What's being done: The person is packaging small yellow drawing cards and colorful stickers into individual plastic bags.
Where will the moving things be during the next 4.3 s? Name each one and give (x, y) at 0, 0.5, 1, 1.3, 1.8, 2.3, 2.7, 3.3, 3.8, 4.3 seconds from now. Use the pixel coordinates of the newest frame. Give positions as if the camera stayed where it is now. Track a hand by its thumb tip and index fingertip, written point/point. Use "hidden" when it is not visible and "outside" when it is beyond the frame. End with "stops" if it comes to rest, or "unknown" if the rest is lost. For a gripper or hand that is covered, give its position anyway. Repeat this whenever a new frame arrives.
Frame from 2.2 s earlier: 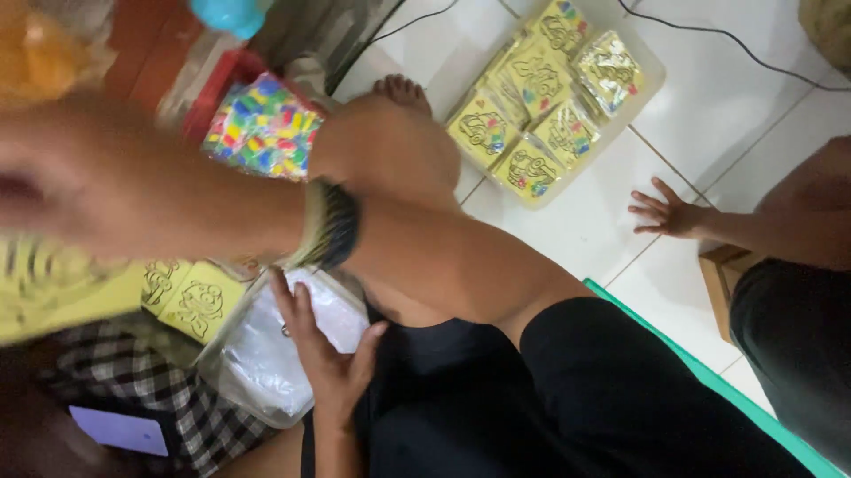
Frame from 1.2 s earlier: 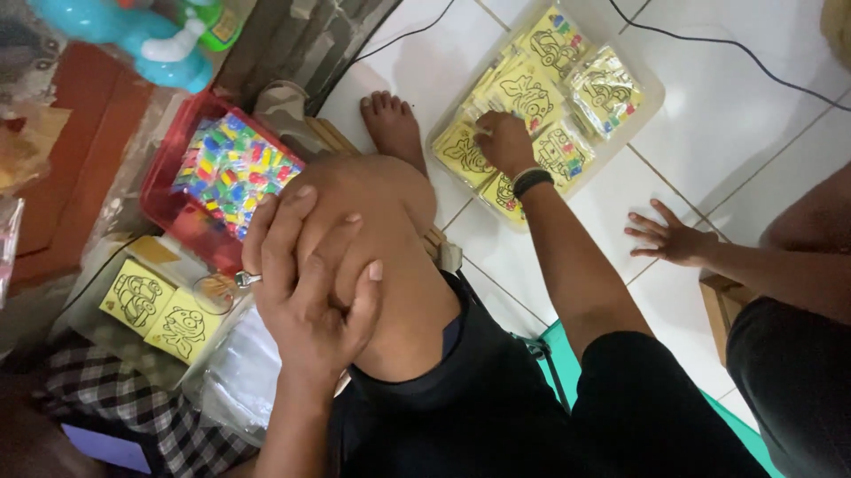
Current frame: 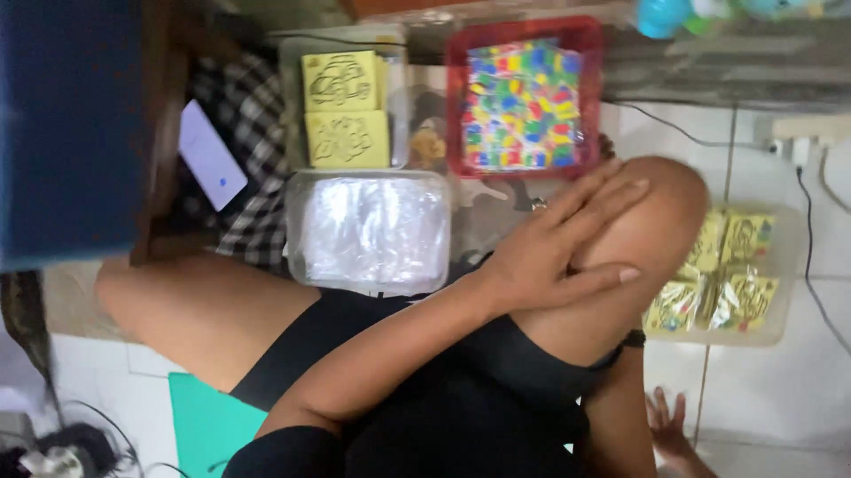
clear plastic bag: hidden (349, 259) (331, 274) (323, 284) (323, 276) (315, 270) (326, 283) (340, 254) (333, 276) (338, 273)
left hand: (623, 273)/(632, 188) (346, 268)/(328, 230) (323, 252)/(324, 247) (305, 253)/(300, 256) (305, 250)/(293, 231) (277, 245)/(267, 235) (339, 281)/(304, 228) (330, 252)/(332, 240) stops
right hand: (684, 252)/(695, 232) (661, 201)/(660, 186) (339, 258)/(325, 238) (333, 263)/(327, 250) (330, 239)/(332, 239) (338, 212)/(338, 210) (340, 264)/(330, 263) (341, 208)/(342, 200) (318, 251)/(313, 216) (334, 248)/(333, 241)

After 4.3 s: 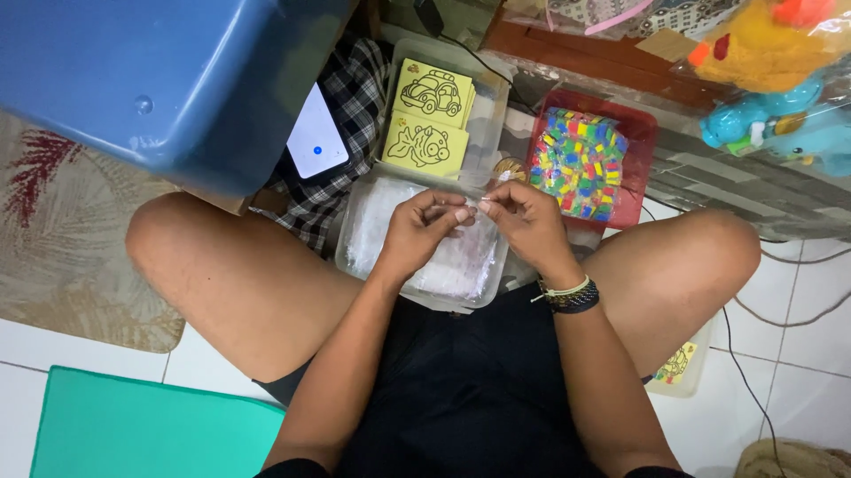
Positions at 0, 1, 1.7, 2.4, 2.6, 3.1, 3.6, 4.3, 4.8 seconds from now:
clear plastic bag: (468, 232) (433, 221) (419, 193) (420, 192) (421, 193) (424, 196) (421, 196) (428, 203) (456, 200)
yellow car drawing card: (432, 93) (432, 93) (422, 87) (426, 88) (437, 84) (424, 106) (423, 106) (517, 107) (531, 89)
left hand: (466, 212)/(463, 200) (419, 202)/(425, 195) (411, 176)/(417, 172) (411, 175)/(418, 168) (412, 173)/(419, 167) (414, 176)/(422, 170) (413, 175)/(418, 172) (420, 177)/(425, 173) (456, 176)/(459, 172)
right hand: (479, 208)/(481, 202) (445, 112)/(446, 99) (427, 95)/(458, 75) (445, 94)/(458, 82) (460, 84)/(478, 72) (429, 147)/(422, 91) (432, 112)/(433, 110) (571, 112)/(553, 78) (543, 116)/(580, 40)

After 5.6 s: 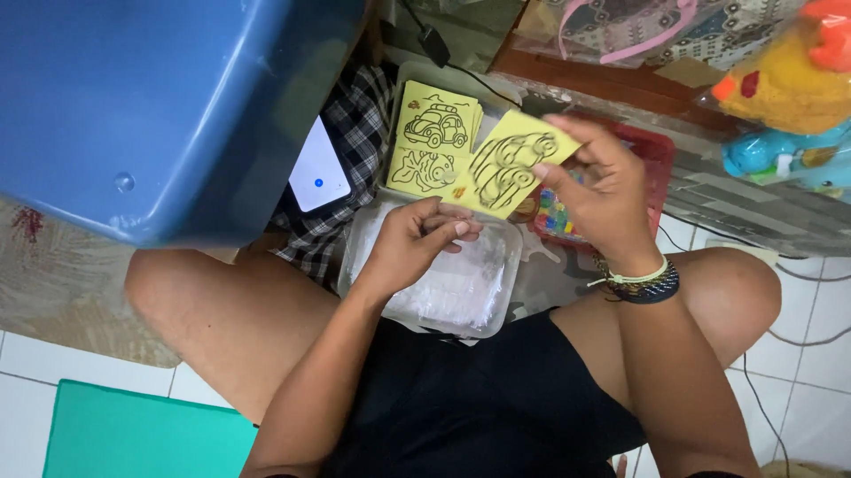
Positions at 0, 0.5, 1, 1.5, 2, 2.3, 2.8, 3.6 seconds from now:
clear plastic bag: (456, 246) (464, 247) (470, 233) (478, 205) (458, 221) (467, 214) (442, 183) (442, 181)
yellow car drawing card: (511, 165) (505, 175) (496, 185) (478, 201) (454, 244) (465, 233) (438, 207) (435, 206)
left hand: (463, 227)/(467, 218) (464, 229)/(467, 216) (466, 227)/(468, 223) (471, 225)/(469, 228) (455, 224)/(459, 211) (467, 230)/(458, 220) (436, 207)/(436, 197) (442, 206)/(433, 204)
right hand: (534, 171)/(549, 114) (527, 174)/(537, 129) (522, 175)/(521, 133) (506, 182)/(507, 154) (478, 236)/(477, 215) (492, 205)/(488, 206) (574, 144)/(569, 141) (549, 208)/(570, 177)

